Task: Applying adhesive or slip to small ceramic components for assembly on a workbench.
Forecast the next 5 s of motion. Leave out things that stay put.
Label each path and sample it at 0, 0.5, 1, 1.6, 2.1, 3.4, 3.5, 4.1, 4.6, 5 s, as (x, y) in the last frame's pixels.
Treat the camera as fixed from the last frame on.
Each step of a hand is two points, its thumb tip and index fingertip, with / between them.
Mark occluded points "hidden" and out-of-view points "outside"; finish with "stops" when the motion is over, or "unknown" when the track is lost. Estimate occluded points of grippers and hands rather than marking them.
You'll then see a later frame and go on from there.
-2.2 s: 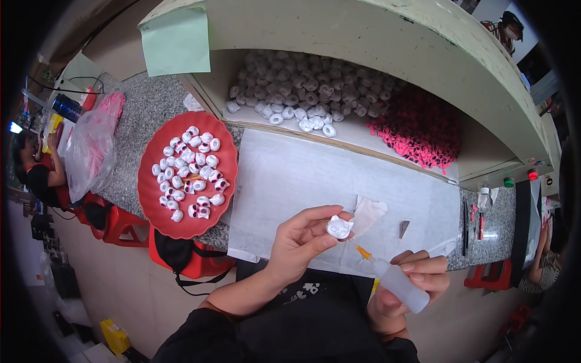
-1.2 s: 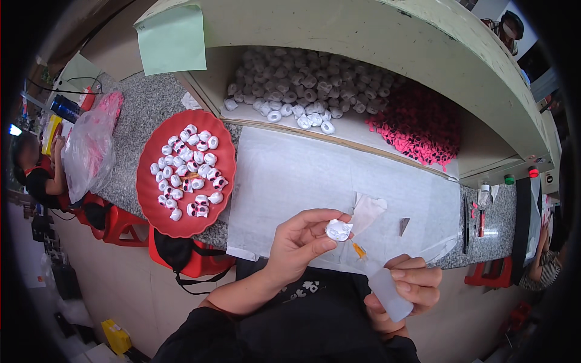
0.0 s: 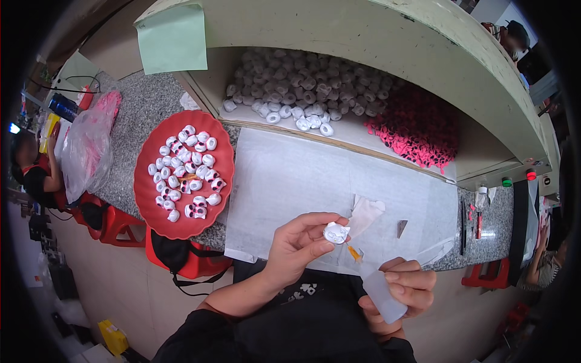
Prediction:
translucent glue bottle with orange needle tip: (381, 293) (377, 293) (380, 289) (376, 138) (400, 174) (378, 251) (375, 256) (369, 260) stops
small white figurine head: (336, 233) (338, 235) (337, 233) (292, 203) (299, 211) (337, 244) (336, 243) (339, 254) stops
tiny pink sunglasses piece: hidden hidden hidden hidden (379, 159) (341, 251) (338, 250) (338, 261) stops
left hand: (331, 249)/(336, 218) (335, 251)/(339, 222) (335, 249)/(337, 223) (290, 217)/(284, 187) (296, 228)/(294, 198) (333, 257)/(337, 239) (332, 259)/(335, 241) (330, 266)/(337, 250) (331, 267)/(337, 254) (331, 263)/(340, 246)
right hand: (352, 303)/(395, 291) (347, 305)/(388, 291) (350, 298)/(388, 287) (382, 147)/(381, 131) (386, 174)/(385, 156) (347, 254)/(354, 249) (342, 256)/(352, 249) (336, 267)/(342, 246) (338, 269)/(344, 249) (341, 264)/(344, 243)

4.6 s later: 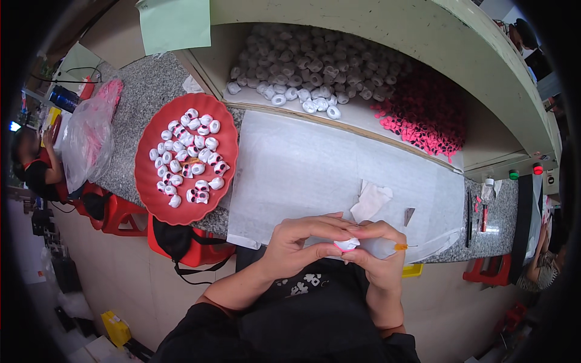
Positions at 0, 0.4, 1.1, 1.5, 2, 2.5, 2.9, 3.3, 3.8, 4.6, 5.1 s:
translucent glue bottle with orange needle tip: (379, 248) (379, 246) (382, 253) (362, 238) (390, 229) (429, 238) (387, 286) stops
small white figurine head: (347, 243) (348, 239) (350, 249) (265, 201) hidden hidden hidden hidden hidden hidden hidden
small white figurine head: hidden hidden hidden hidden hidden (340, 202) (339, 216) (340, 217) (342, 218) (342, 223) (343, 225)
left hand: (338, 254)/(345, 240) (338, 249)/(348, 232) (342, 262)/(349, 247) (267, 217)/(257, 199) (328, 121)/(341, 115) (338, 217)/(334, 192) (336, 233)/(335, 198) (337, 235)/(338, 201) (338, 236)/(339, 204) (339, 240)/(339, 209) (341, 241)/(343, 214)
right hand: (345, 256)/(352, 235) (348, 251)/(352, 228) (348, 263)/(357, 242) (333, 243)/(344, 207) (388, 238)/(390, 216) (424, 251)/(438, 230) (355, 299)/(404, 282) (354, 298)/(401, 282) (356, 299)/(403, 286) (357, 304)/(401, 285) (352, 301)/(398, 283)

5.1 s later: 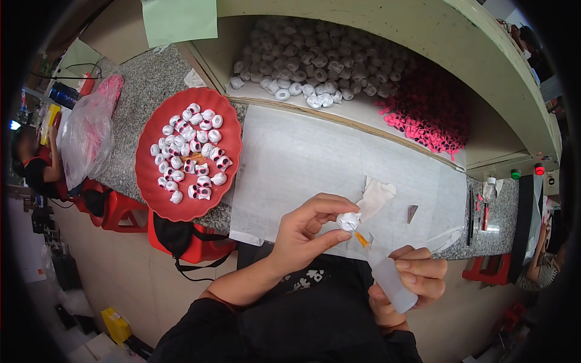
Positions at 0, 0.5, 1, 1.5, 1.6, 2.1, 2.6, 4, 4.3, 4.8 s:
translucent glue bottle with orange needle tip: (391, 281) (399, 269) (393, 119) (405, 163) (397, 192) (416, 227) (399, 227) (384, 236) (385, 238) (375, 217)
small white figurine head: (349, 221) (339, 210) (292, 176) (319, 184) (341, 196) (356, 207) (359, 217) (357, 230) (357, 233) hidden
tiny pink sunglasses piece: hidden hidden hidden (379, 149) (373, 180) (383, 216) (363, 224) (355, 237) (356, 240) hidden
left hand: (346, 237)/(349, 210) (337, 227)/(336, 198) (292, 194)/(280, 163) (318, 202)/(314, 171) (337, 212)/(336, 180) (352, 223)/(351, 194) (351, 231)/(359, 210) (347, 239)/(353, 226) (347, 243)/(354, 227) (237, 158)/(224, 130)
right hand: (358, 298)/(404, 279) (378, 278)/(417, 261) (396, 127)/(397, 110) (382, 160)/(385, 150) (375, 182)/(380, 174) (388, 220)/(394, 218) (370, 227)/(376, 223) (353, 242)/(361, 224) (354, 247)/(362, 226) (347, 232)/(360, 186)

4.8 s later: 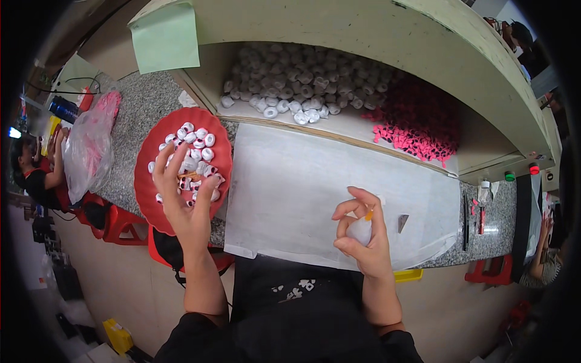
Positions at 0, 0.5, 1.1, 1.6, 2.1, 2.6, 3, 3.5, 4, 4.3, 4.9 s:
translucent glue bottle with orange needle tip: (360, 231) (401, 238) (394, 242) (377, 232) (372, 231) (399, 277) (378, 289) (375, 290) (375, 292) (377, 292) (370, 292)
small white figurine head: hidden hidden hidden (343, 216) (334, 223) (328, 223) (328, 227) (329, 228) (330, 231) stops
left hand: (224, 178)/(210, 153) (355, 107)/(356, 103) (359, 116)/(361, 110) (331, 209)/(345, 208) (331, 232)/(344, 215) (317, 232)/(327, 214) (325, 241)/(327, 210) (325, 243)/(328, 213) (326, 247)/(328, 216) (326, 245)/(328, 216) (330, 249)/(334, 223)
right hand: (332, 246)/(344, 200) (401, 245)/(406, 224) (393, 251)/(400, 225) (382, 242)/(380, 206) (378, 240)/(377, 206) (385, 291)/(416, 264) (347, 302)/(391, 287) (348, 301)/(391, 287) (348, 301)/(392, 290) (349, 305)/(392, 290) (345, 302)/(388, 289)

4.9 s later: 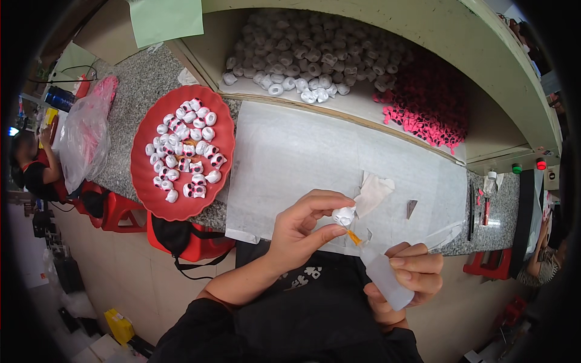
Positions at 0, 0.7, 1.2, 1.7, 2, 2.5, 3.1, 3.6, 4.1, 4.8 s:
translucent glue bottle with orange needle tip: (386, 279) (409, 144) (417, 173) (391, 214) (384, 218) (377, 228) (381, 235) (382, 232) (387, 231) (362, 226)
small white figurine head: (343, 215) (286, 172) (313, 181) (343, 207) (339, 209) (348, 220) (350, 227) (352, 222) (359, 222) (328, 223)
tiny pink sunglasses piece: hidden hidden (385, 158) (348, 216) (343, 217) (346, 229) (348, 235) (350, 231) (355, 228) (329, 232)
left hand: (342, 232)/(347, 204) (285, 189)/(275, 157) (312, 197)/(308, 167) (336, 219)/(342, 200) (338, 226)/(340, 206) (337, 233)/(345, 212) (342, 236)/(347, 221) (341, 235)/(349, 214) (348, 235)/(357, 216) (317, 234)/(316, 217)
right hand: (359, 289)/(404, 275) (398, 148)/(406, 131) (391, 168)/(397, 163) (357, 220)/(364, 214) (350, 221)/(362, 214) (343, 236)/(351, 213) (346, 240)/(355, 222) (355, 234)/(356, 213) (357, 233)/(363, 213) (337, 233)/(344, 205)

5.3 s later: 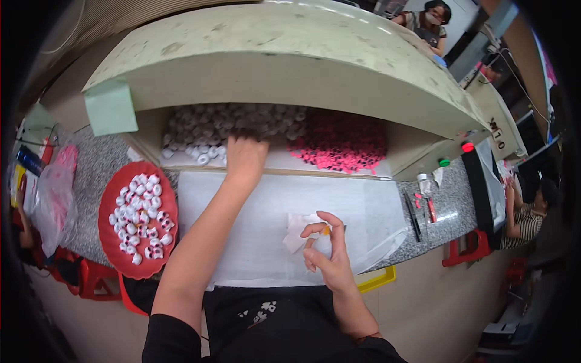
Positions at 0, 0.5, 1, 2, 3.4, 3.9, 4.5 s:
translucent glue bottle with orange needle tip: (322, 245) (325, 238) (368, 267) (314, 303) (314, 302) (319, 287) (304, 167)
small white figurine head: hidden (256, 196) (273, 245) (269, 252) (271, 256) (264, 250) (207, 229)
left hand: (261, 150)/(264, 142) (251, 192)/(255, 180) (269, 256)/(262, 241) (269, 268)/(266, 240) (275, 271)/(272, 248) (268, 264)/(261, 242) (214, 242)/(200, 219)
right hand: (310, 253)/(322, 216) (323, 251)/(323, 231) (363, 273)/(375, 255) (294, 317)/(328, 298) (293, 321)/(326, 299) (301, 298)/(333, 278) (303, 169)/(307, 161)

